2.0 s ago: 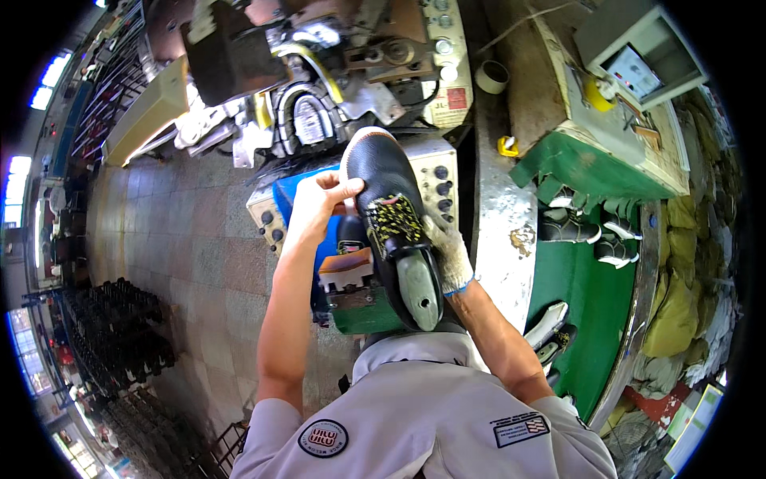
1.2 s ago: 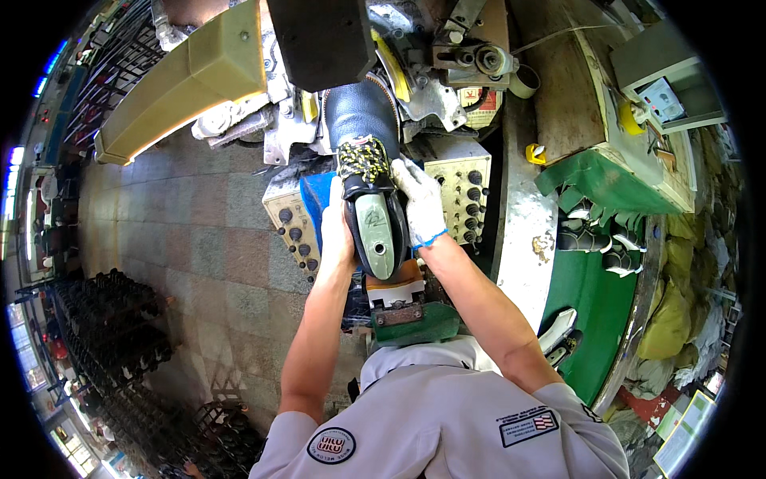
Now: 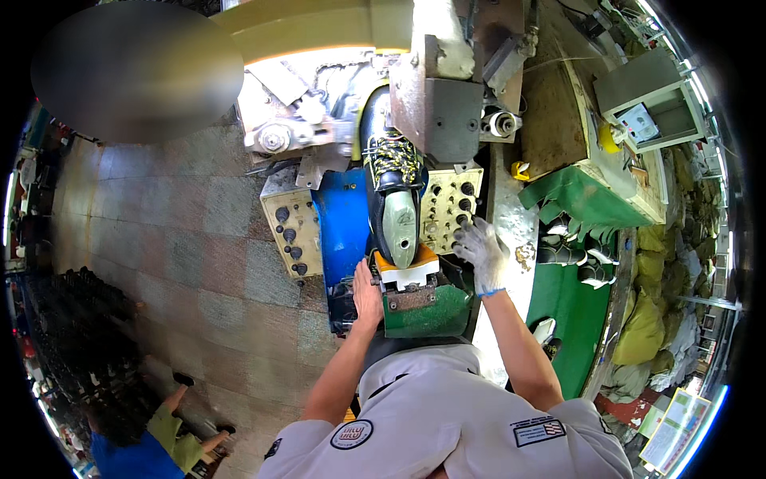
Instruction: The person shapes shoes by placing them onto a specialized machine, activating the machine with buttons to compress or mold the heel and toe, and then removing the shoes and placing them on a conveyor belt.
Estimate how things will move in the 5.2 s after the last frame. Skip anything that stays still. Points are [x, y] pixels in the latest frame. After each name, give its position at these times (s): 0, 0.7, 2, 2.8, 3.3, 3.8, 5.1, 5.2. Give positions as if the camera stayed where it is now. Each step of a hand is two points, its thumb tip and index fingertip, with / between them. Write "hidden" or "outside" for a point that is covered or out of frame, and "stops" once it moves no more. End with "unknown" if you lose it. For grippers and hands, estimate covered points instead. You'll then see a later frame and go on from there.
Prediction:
black shoe with orange toe stitching: hidden [375, 308] [562, 373] stops
black shoe with orange toe stitching: [393, 177] [393, 177] [341, 191] hidden hidden hidden [350, 297] [337, 322]
black shoe with orange toe stitching: [561, 254] [561, 254] [556, 264] [405, 200] [383, 176] [383, 178] [388, 183] [388, 183]
left hand: [376, 278]/[360, 257] [348, 320]/[366, 302] [309, 243]/[290, 233] [366, 163]/[354, 152] [346, 172]/[373, 174] [352, 174]/[382, 175] [349, 282]/[328, 263] [333, 297]/[315, 271]
right hand: [488, 224]/[473, 217] [486, 279]/[436, 246] [555, 273]/[549, 265] [440, 193]/[421, 173] [412, 165]/[401, 157] [410, 169]/[401, 164] [509, 245]/[491, 234] [507, 260]/[486, 237]

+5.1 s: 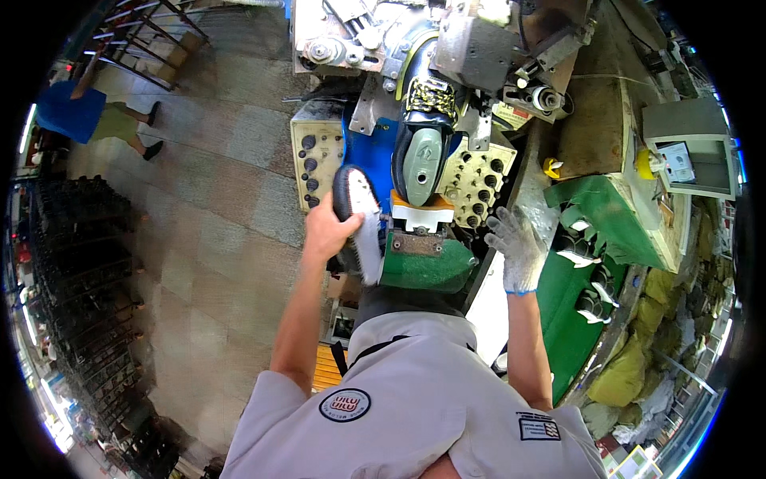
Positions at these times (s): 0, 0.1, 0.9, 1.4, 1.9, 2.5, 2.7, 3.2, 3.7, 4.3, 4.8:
black shoe with orange toe stitching: [359, 224] [336, 230] [538, 333] stops
black shoe with orange toe stitching: [426, 126] [426, 126] [387, 115] [369, 112] hidden hidden hidden hidden hidden [387, 184] [357, 231]
black shoe with orange toe stitching: [578, 250] [578, 250] [578, 250] [577, 259] [494, 208] [433, 116] [428, 120] [428, 115] [425, 123] stops
left hand: [361, 214]/[346, 192] [342, 215]/[332, 188] [400, 125]/[362, 91] [379, 126]/[347, 96] [468, 153]/[459, 143] [400, 108]/[389, 92] [398, 121]/[422, 129] [394, 107]/[418, 121] [396, 122]/[421, 124] [394, 208]/[369, 188] [361, 225]/[344, 212]
right hand: [529, 222]/[513, 209] [525, 228]/[509, 205] [556, 290]/[560, 301] [572, 268]/[562, 255] [518, 215]/[495, 200] [463, 111]/[448, 102] [460, 114]/[448, 107] [459, 110]/[443, 108] [453, 117]/[438, 124] [524, 224]/[508, 219] [521, 224]/[505, 213]

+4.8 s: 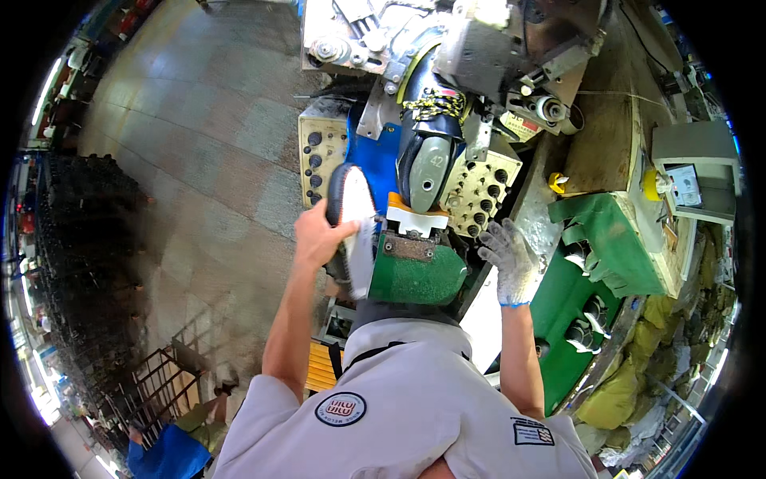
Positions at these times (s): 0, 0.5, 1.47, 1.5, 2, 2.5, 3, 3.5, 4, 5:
black shoe with orange toe stitching: [353, 230] [483, 269] [524, 359] stops
black shoe with orange toe stitching: [431, 129] hidden hidden hidden hidden hidden hidden hidden hidden [351, 225]
black shoe with blue toe stitching: [582, 336] [582, 336] [579, 343] [579, 340] [554, 267] [456, 154] [442, 116] [435, 119] [436, 116] [428, 134]
left hand: [357, 224]/[342, 210] [493, 228]/[484, 207] [353, 154]/[338, 142] [341, 161]/[326, 150] [516, 210]/[513, 190] [416, 142]/[405, 127] [399, 108]/[428, 128] [396, 105]/[422, 127] [398, 107]/[427, 122] [343, 239]/[336, 238]
right hand: [518, 235]/[504, 223] [531, 241]/[509, 228] [574, 338]/[569, 340] [575, 336]/[571, 334] [554, 276]/[542, 258] [481, 155]/[458, 140] [465, 120]/[451, 116] [459, 123]/[440, 122] [459, 123]/[442, 125] [515, 232]/[498, 216]

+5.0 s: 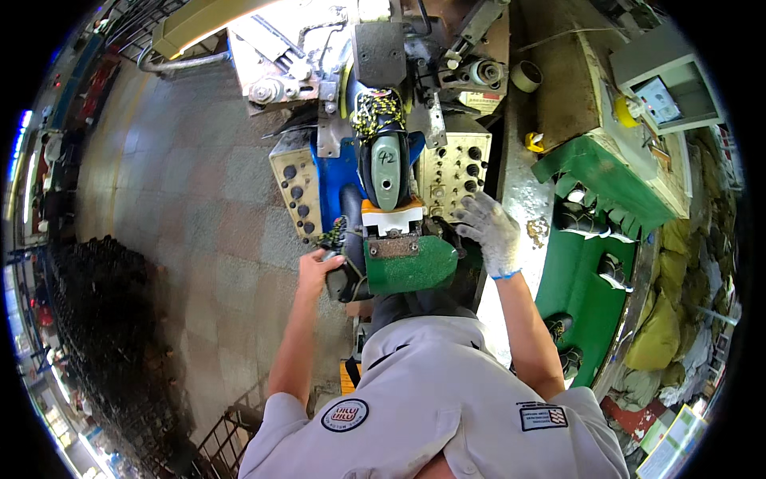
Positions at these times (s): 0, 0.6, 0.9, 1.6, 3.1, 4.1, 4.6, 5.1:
black shoe with orange toe stitching: [346, 243] [500, 236] [554, 296] [554, 314] stops
black shoe with blue toe stitching: [614, 272] [614, 272] [614, 272] [614, 281] [406, 150] [378, 114] [380, 114] [378, 121]
left hand: [340, 258]/[334, 259] [375, 213]/[377, 212] [373, 141]/[307, 124] [285, 213]/[274, 209] [345, 91]/[353, 87] [344, 126]/[373, 127] [351, 126]/[378, 128] [345, 130]/[368, 134]
right hand: [496, 206]/[478, 195] [547, 225]/[528, 202] [576, 266]/[566, 279] [606, 275]/[604, 278] [437, 148]/[420, 138] [405, 117]/[397, 114] [407, 120]/[394, 121] [409, 117]/[402, 122]

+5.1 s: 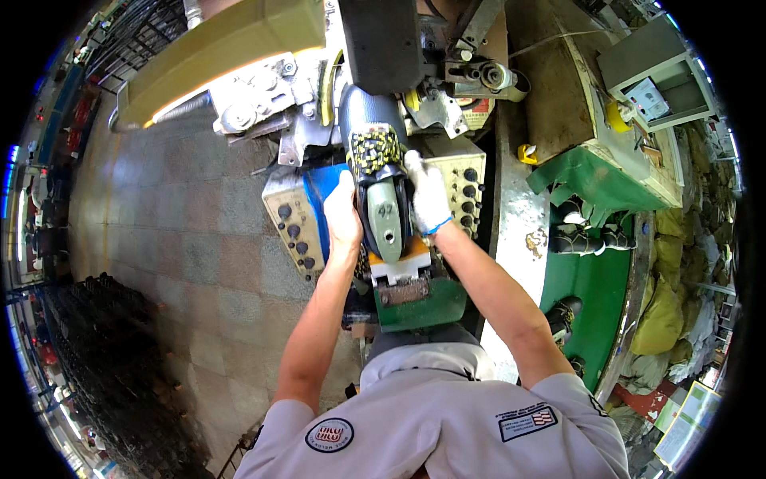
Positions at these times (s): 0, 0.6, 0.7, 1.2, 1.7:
black shoe with blue toe stitching: hidden [354, 287] [354, 285] [318, 327] [541, 294]
left hand: [343, 177]/[366, 177] [385, 242]/[362, 228] [387, 239]/[361, 226] [297, 325]/[289, 290] [382, 203]/[353, 184]
right hand: [407, 155]/[398, 158] [516, 243]/[502, 236] [513, 238]/[499, 232] [493, 251]/[467, 222] [556, 277]/[552, 261]

